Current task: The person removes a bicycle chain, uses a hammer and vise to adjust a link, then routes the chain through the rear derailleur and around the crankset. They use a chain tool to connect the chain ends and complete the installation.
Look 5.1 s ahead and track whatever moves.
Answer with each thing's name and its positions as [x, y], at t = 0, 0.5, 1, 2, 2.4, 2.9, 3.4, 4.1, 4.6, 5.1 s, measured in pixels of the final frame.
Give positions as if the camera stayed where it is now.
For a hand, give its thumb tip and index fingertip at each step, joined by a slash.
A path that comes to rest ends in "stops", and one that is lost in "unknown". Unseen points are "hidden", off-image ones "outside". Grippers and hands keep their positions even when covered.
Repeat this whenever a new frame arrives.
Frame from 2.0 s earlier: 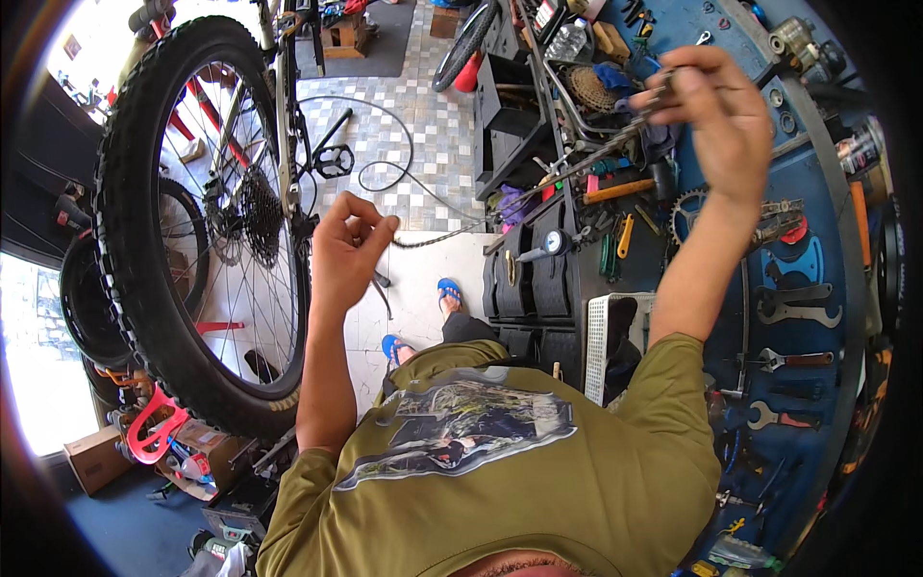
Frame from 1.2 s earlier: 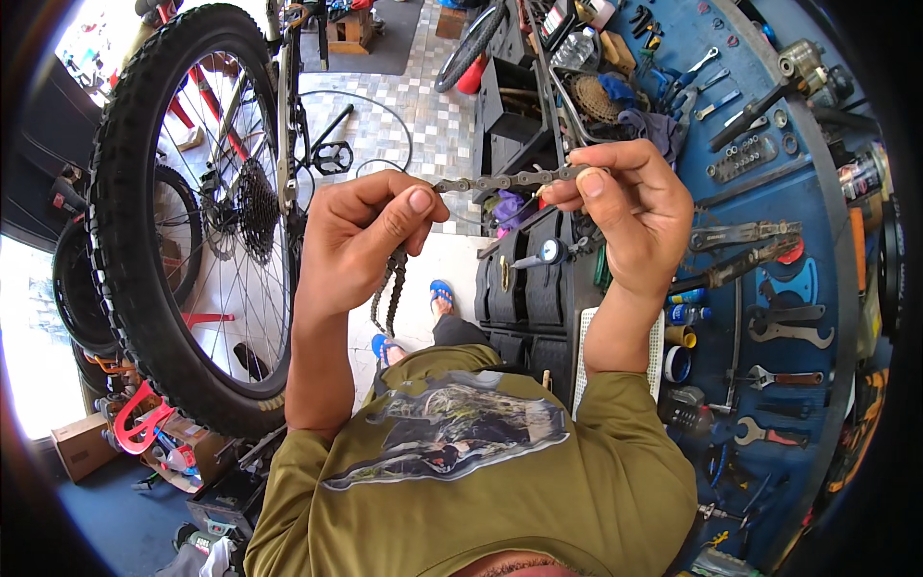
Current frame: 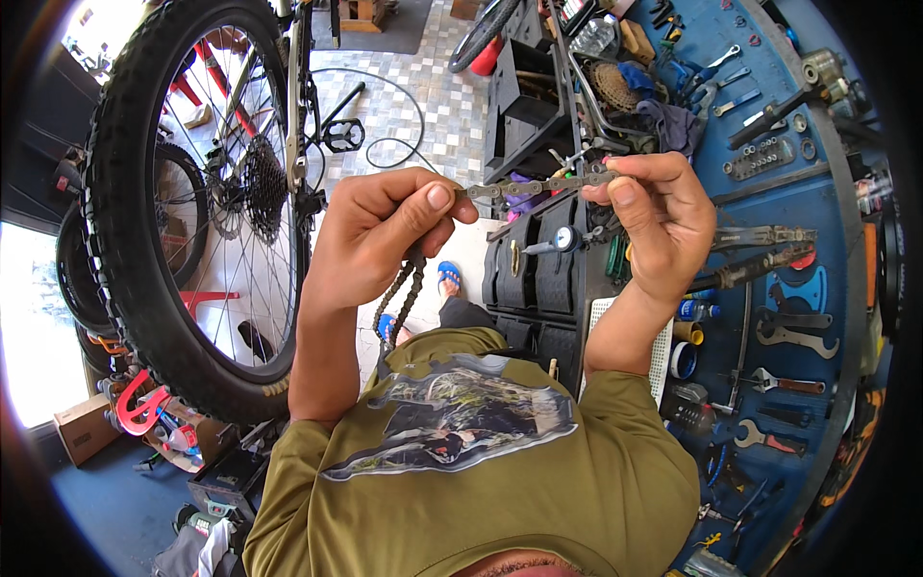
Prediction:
bicycle chain: [505, 189] [510, 194] [506, 209] [522, 225] [521, 228] [526, 236] [524, 235] [460, 191] [404, 188] [419, 240]
left hand: [447, 185]/[465, 214] [443, 190]/[463, 219] [444, 222]/[453, 232] [473, 241]/[458, 231] [476, 241]/[463, 231] [479, 245]/[471, 233] [481, 246]/[472, 232] [441, 173]/[450, 118] [387, 33]/[388, 24] [368, 154]/[365, 148]
right hand: [615, 182]/[615, 163] [605, 186]/[611, 164] [603, 193]/[604, 170] [609, 260]/[614, 248] [611, 274]/[616, 266] [610, 290]/[618, 279] [616, 278]/[621, 270] [471, 188]/[468, 182] [431, 270]/[429, 265] [508, 256]/[510, 261]

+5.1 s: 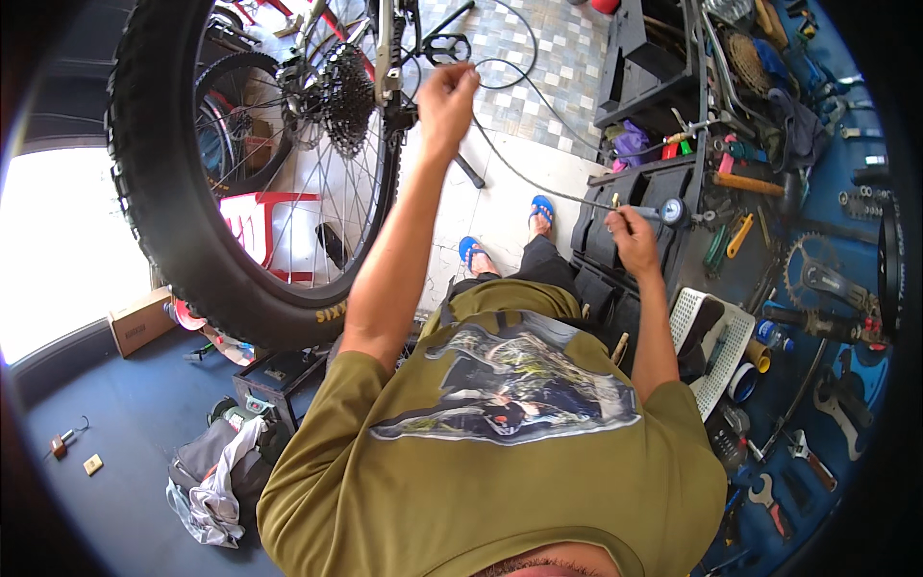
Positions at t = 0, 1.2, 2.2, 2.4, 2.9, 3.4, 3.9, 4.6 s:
bicycle chain: [519, 176] [556, 124] [576, 153] [582, 160] [584, 190] [629, 194] [623, 277] [618, 241]
left hand: [474, 73]/[471, 67] [494, 122]/[503, 113] [418, 88]/[442, 87] [430, 93]/[449, 96] [485, 158]/[494, 156] [604, 209]/[610, 184] [584, 263]/[594, 265] [599, 243]/[603, 227]
right hand: [611, 215]/[611, 220] [629, 169]/[628, 154] [732, 227]/[690, 256] [733, 224]/[690, 256] [718, 205]/[688, 236] [661, 212]/[668, 210] [643, 297]/[658, 268] [650, 256]/[662, 255]

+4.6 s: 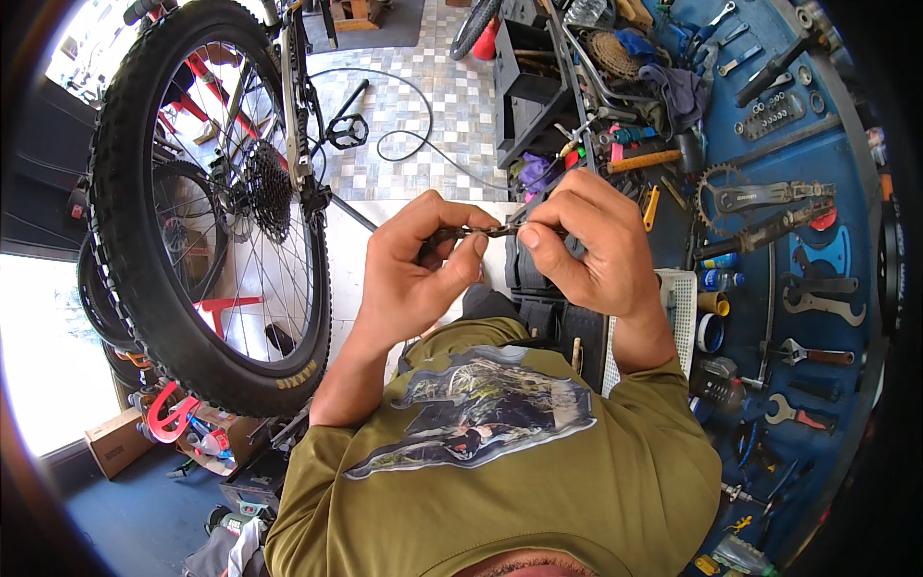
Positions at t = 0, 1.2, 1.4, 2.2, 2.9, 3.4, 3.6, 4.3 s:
bicycle chain: [498, 231] [498, 222] [506, 227] [507, 234] [501, 222] [514, 209] [507, 211] [512, 137]
left hand: [483, 238]/[484, 226] [489, 235]/[485, 220] [490, 246]/[487, 230] [490, 238]/[493, 227] [486, 177]/[500, 195] [505, 202]/[505, 204] [508, 207]/[503, 205] [529, 80]/[533, 93]
right hand: [527, 231]/[540, 228] [520, 219]/[527, 201] [518, 226]/[534, 213] [521, 243]/[535, 220] [515, 227]/[526, 164] [512, 229]/[514, 183] [518, 222]/[524, 192] [724, 83]/[754, 95]

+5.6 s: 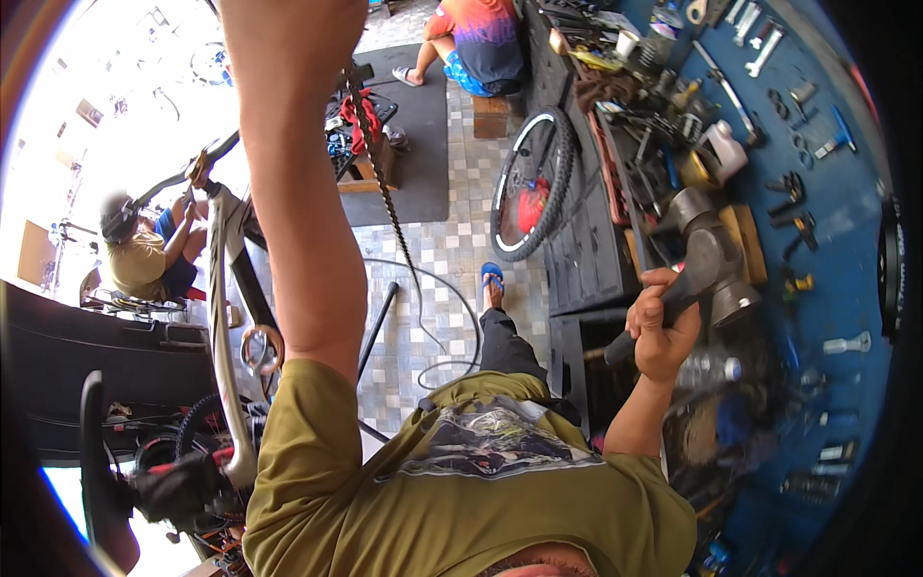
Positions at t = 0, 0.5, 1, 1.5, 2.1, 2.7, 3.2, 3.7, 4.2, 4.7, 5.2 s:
bicycle chain: [389, 202] [400, 10] outside outside outside outside outside outside outside outside outside
black-handled metal hammer: [704, 267] [566, 18] outside [487, 12] outside outside outside outside outside outside outside
right hand: [650, 301]/[648, 276] [570, 83]/[577, 92] [493, 26]/[501, 34] [479, 30]/[488, 39] outside outside outside outside outside outside outside

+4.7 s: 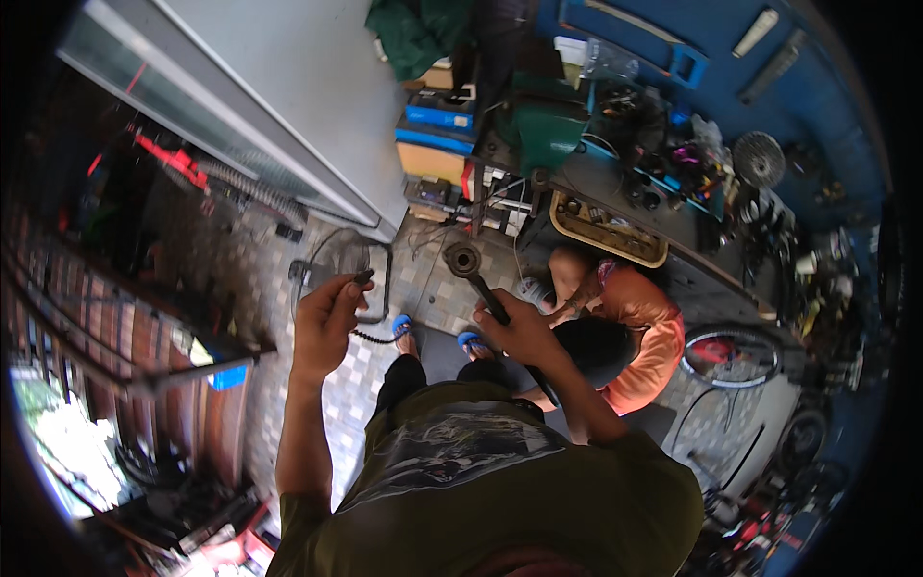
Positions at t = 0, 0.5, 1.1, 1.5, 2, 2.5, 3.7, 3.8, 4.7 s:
bicycle chain: [368, 336] [375, 235] [464, 133] [482, 125] stops
black-handled metal hammer: [467, 270] [497, 276] [604, 167] [609, 87] [556, 56] [554, 59] [554, 65] [566, 51] [561, 58]
left hand: [354, 287]/[368, 284] [415, 163]/[425, 165] [501, 63]/[501, 76] [523, 73]/[520, 86] [516, 82]/[515, 95] [509, 88]/[509, 98] stops
right hand: [477, 317]/[482, 309] [470, 318]/[481, 319] [572, 200]/[589, 192] [603, 108]/[622, 107] [569, 76]/[582, 72] [567, 77]/[578, 72] [569, 80]/[577, 67] [569, 66]/[579, 55] [565, 70]/[573, 58]

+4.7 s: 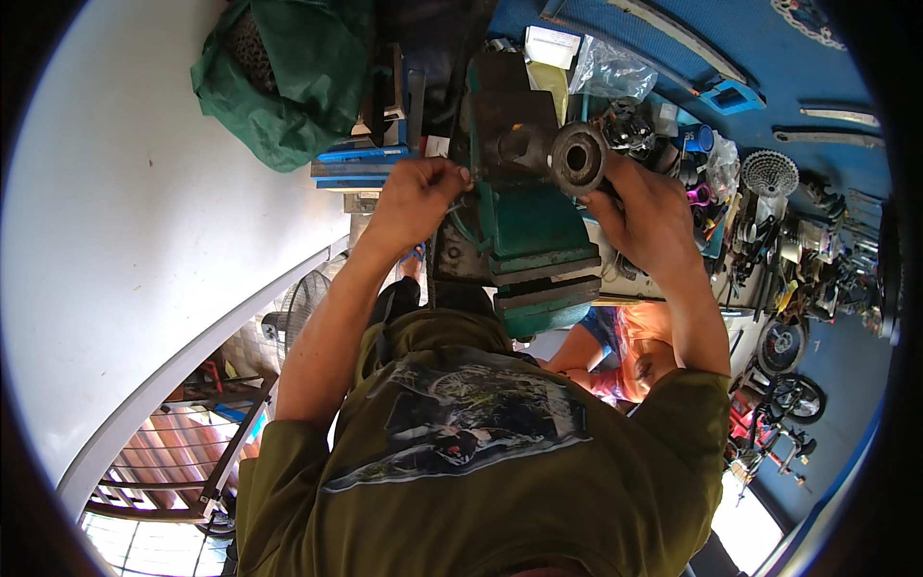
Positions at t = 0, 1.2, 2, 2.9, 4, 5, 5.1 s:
bicycle chain: [431, 260] [429, 257] [429, 256] [430, 256] [427, 263] [410, 257] [394, 277]
black-handled metal hammer: [565, 156] [570, 148] [568, 144] [576, 150] [567, 156] [657, 150] [685, 177]
left hand: [463, 174]/[462, 188] [463, 174]/[464, 188] [465, 175]/[465, 187] [465, 175]/[464, 187] [465, 179]/[463, 193] [425, 184]/[430, 188] [399, 205]/[411, 206]
right hand: [572, 195]/[586, 158] [576, 191]/[590, 154] [577, 187]/[593, 151] [576, 191]/[591, 154] [574, 199]/[590, 160] [647, 210]/[667, 177] [668, 236]/[678, 197]

